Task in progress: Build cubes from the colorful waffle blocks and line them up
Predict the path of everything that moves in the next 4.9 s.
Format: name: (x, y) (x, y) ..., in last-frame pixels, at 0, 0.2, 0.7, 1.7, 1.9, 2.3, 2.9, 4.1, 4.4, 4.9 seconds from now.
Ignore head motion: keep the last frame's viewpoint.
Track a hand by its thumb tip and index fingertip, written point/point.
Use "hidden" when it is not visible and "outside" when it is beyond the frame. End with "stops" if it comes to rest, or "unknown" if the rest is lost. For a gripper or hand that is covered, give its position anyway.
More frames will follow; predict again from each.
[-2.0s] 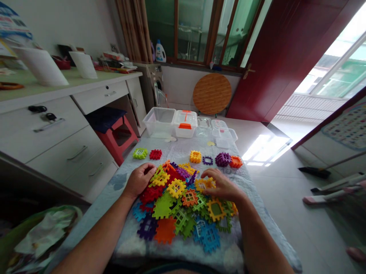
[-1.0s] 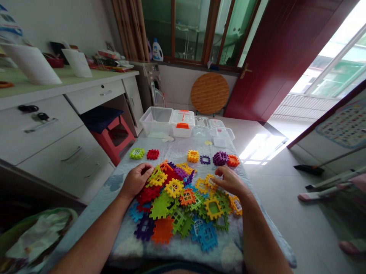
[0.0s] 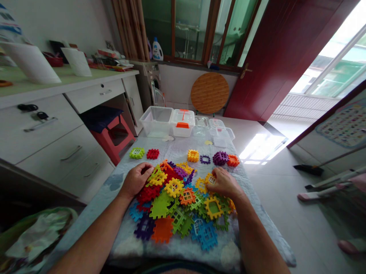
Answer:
yellow window waffle block: (210, 180) (213, 176) (213, 176) (191, 153) stops
yellow square-frame waffle block: (201, 185) (201, 185) (201, 185) (201, 185) (201, 185) (201, 185) (201, 185) (200, 183) (207, 172) (206, 181)
right hand: (209, 185)/(213, 178) (211, 182)/(215, 174) (212, 181)/(215, 173) (191, 163)/(192, 149) (191, 163)/(191, 151) (199, 161)/(197, 149) (219, 199)/(215, 190) (207, 183)/(206, 183) (213, 173)/(213, 174) (215, 194)/(211, 185)

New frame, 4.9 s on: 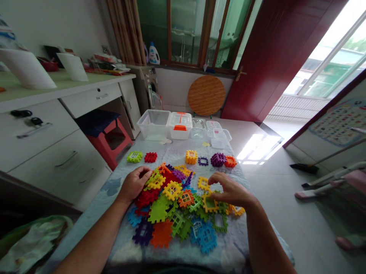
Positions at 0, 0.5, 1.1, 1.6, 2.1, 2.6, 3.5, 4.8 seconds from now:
yellow square-frame waffle block: (204, 183) (204, 183) (204, 183) (204, 184) (198, 157) (191, 153) (191, 155) hidden
yellow arch-frame waffle block: (210, 202) (211, 200) (204, 181) (204, 182) (198, 156) (191, 152) stops
right hand: (213, 196)/(209, 186) (215, 210)/(208, 194) (203, 190)/(205, 179) (204, 190)/(205, 180) (199, 163)/(197, 155) (193, 159)/(191, 151) (227, 178)/(225, 176) (206, 248)/(206, 194)

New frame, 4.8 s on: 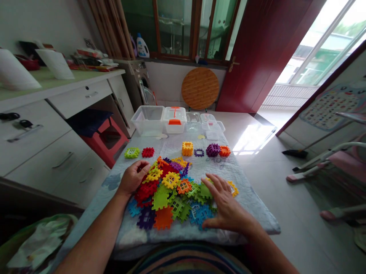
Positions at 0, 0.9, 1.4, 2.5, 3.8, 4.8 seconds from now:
blue window waffle block: (204, 217) hidden hidden (209, 197) stops
right hand: (204, 225)/(202, 180) (189, 212)/(189, 187) (186, 202)/(185, 189) (224, 169)/(221, 164) (221, 185)/(218, 173) (229, 184)/(218, 170)

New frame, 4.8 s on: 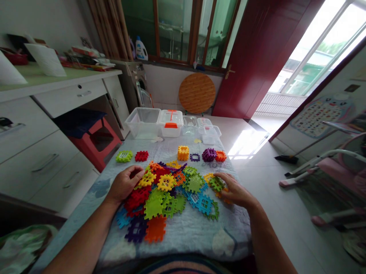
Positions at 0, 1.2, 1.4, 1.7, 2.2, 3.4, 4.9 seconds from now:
green window waffle block: (216, 183) (205, 172) (205, 172) (204, 173) (176, 147) (166, 155) (169, 155)
left hand: (145, 172)/(144, 172) (145, 172)/(144, 173) (145, 171)/(144, 172) (145, 172)/(145, 172) (145, 172)/(145, 174) (144, 171)/(144, 174) (180, 174)/(182, 168)
right hand: (224, 191)/(214, 176) (207, 180)/(204, 170) (207, 179)/(205, 171) (207, 180)/(205, 172) (176, 155)/(178, 145) (170, 160)/(167, 153) (202, 180)/(197, 176)

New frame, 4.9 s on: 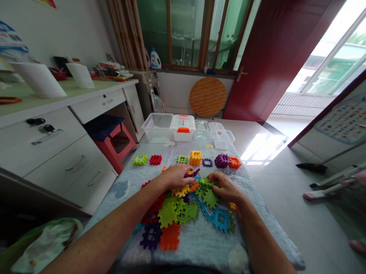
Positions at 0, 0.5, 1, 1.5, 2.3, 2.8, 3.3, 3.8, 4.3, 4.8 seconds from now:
green window waffle block: (206, 182) (213, 175) (215, 173) (209, 183) (211, 180) (206, 176) (201, 183) (194, 177) (192, 173) (200, 184)
green lattice waffle block: hidden hidden hidden hidden hidden (211, 180) (210, 188) (209, 183) (203, 182) (201, 186)
left hand: (194, 180)/(195, 174) (194, 193)/(194, 191) (197, 192)/(198, 192) (199, 189)/(202, 177) (208, 179)/(211, 180) (204, 173)/(208, 173) (200, 184)/(201, 180) (191, 183)/(198, 173) (189, 180)/(195, 169) (196, 191)/(201, 179)
right hand: (216, 187)/(210, 182) (217, 174)/(215, 170) (218, 172)/(218, 167) (219, 181)/(211, 172) (214, 179)/(211, 171) (215, 175)/(215, 172) (213, 180)/(212, 180) (210, 188)/(212, 181) (207, 191)/(203, 176) (217, 172)/(216, 168)

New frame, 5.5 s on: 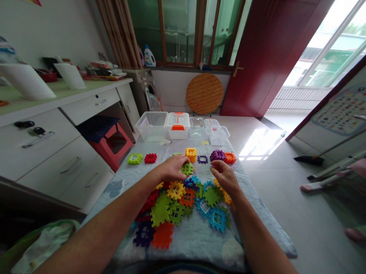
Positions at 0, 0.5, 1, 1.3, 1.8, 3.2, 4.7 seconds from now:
green window waffle block: (188, 169) (178, 155) (180, 155) (179, 156) (179, 155) (176, 155) (176, 155)
green lattice waffle block: (188, 170) (178, 157) (180, 157) (179, 157) (179, 157) (176, 157) (176, 157)
left hand: (184, 176)/(188, 166) (175, 160)/(177, 154) (177, 162)/(179, 156) (175, 162)/(179, 156) (174, 163)/(179, 157) (164, 169)/(167, 170) (139, 174)/(143, 177)
right hand: (211, 169)/(210, 165) (211, 169)/(210, 165) (211, 169)/(210, 166) (211, 169)/(210, 166) (211, 169)/(210, 166) (209, 172)/(208, 169) (177, 201)/(176, 188)

